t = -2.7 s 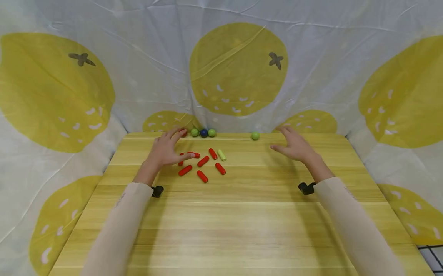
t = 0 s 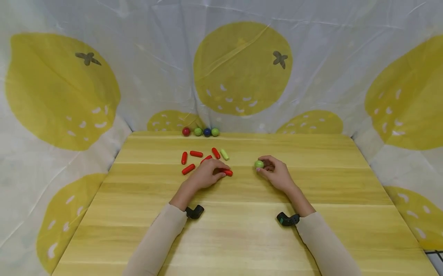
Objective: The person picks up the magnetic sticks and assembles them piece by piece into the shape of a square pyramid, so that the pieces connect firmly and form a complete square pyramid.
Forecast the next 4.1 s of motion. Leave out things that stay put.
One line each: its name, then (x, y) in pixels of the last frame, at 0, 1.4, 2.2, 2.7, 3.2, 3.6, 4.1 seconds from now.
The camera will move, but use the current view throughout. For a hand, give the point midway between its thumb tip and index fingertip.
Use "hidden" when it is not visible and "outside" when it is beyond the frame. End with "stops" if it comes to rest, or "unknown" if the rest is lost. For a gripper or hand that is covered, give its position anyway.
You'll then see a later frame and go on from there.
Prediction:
green magnetic ball: (260, 164) (251, 172) stops
red magnetic stick: (226, 172) (239, 172) stops
red magnetic ball: (186, 132) (186, 132) (186, 132) (186, 132) (187, 133) (182, 137) (187, 146)
left hand: (223, 172) (237, 173) (218, 159) (188, 135) (184, 135) (181, 136) (184, 146)
right hand: (253, 165) (241, 172) stops

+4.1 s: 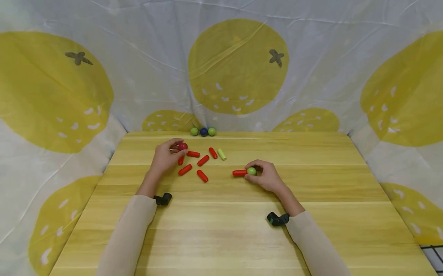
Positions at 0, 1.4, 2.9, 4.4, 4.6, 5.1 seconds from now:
green magnetic ball: (251, 172) (252, 171) (254, 171) (256, 171) (256, 173) (260, 182)
red magnetic stick: (239, 172) (240, 171) (243, 171) (245, 169) (246, 170) (253, 173)
red magnetic ball: (183, 146) (228, 171) (232, 170) (234, 168) (236, 167) (246, 167)
light green magnetic stick: (221, 154) (221, 154) (223, 155) (221, 163) (220, 165) (223, 168)
left hand: (181, 147) (226, 173) (220, 155) (217, 162) (216, 167) (218, 170)

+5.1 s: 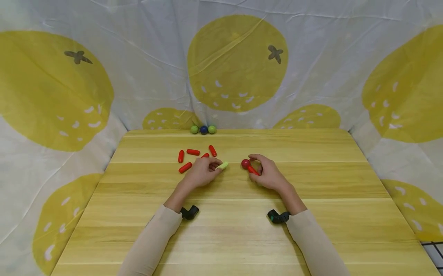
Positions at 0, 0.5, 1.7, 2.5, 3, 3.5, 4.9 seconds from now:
green magnetic ball: (260, 179) (264, 189) (252, 198) (255, 197) stops
red magnetic stick: (253, 171) (257, 181) (251, 187) (253, 186) stops
red magnetic ball: (246, 164) (250, 167) (249, 172) stops
light green magnetic stick: (222, 166) (228, 168) (237, 171) stops
green magnetic ball: (195, 130) (195, 130) (195, 130) (195, 130) (194, 130) (191, 135) (228, 171)
left hand: (218, 168) (223, 170) (232, 172) (204, 144) (192, 131) (191, 136) (225, 172)
right hand: (244, 167) (244, 168) (235, 172) stops

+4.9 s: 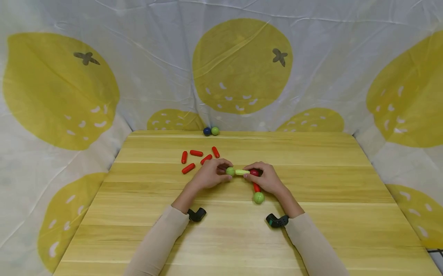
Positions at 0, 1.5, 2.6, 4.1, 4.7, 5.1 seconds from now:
green magnetic ball: (258, 198) (242, 201) (238, 203) (224, 198) stops
red magnetic stick: (257, 188) (254, 193) (251, 197) (237, 197) stops
red magnetic ball: (255, 173) hidden (262, 192) (250, 195) stops
light green magnetic stick: (242, 172) (252, 174) (257, 181) (250, 184) stops
green magnetic ball: (230, 172) (247, 168) (252, 170) stops
red magnetic stick: hidden hidden (186, 155) (238, 172) stops
left hand: (228, 173) (192, 154) (182, 157) (233, 172) (233, 171) (217, 152)

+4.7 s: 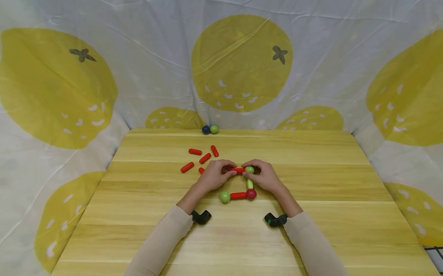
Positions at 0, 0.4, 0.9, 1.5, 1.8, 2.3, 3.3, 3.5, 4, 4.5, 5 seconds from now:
blue magnetic ball: (206, 130) (206, 130) (206, 130) (202, 133) (200, 136) (209, 152) (227, 172) stops
left hand: (232, 170) (216, 151) (204, 132) (202, 134) (198, 135) (207, 152) (225, 174) (225, 174) (220, 168) (189, 161) (187, 164)

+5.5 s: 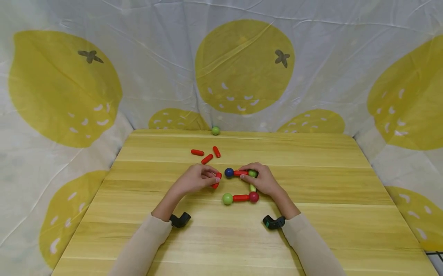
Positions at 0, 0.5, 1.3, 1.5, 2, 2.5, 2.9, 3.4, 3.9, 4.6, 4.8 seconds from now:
red magnetic stick: (217, 181) (226, 185) (227, 185) (228, 185) (227, 184) stops
red magnetic stick: (205, 172) (205, 172) (205, 172) (205, 172) (205, 172) (205, 172) (205, 172) (205, 175) (205, 175) (228, 185) (229, 185)
left hand: (214, 178) (223, 182) (223, 179) (224, 178) (223, 176) (216, 172) (198, 169) (205, 178) (205, 177) (224, 186) (225, 186)
right hand: (235, 174) (236, 174) (235, 174) (235, 174) (238, 175) (242, 172) (246, 182) stops

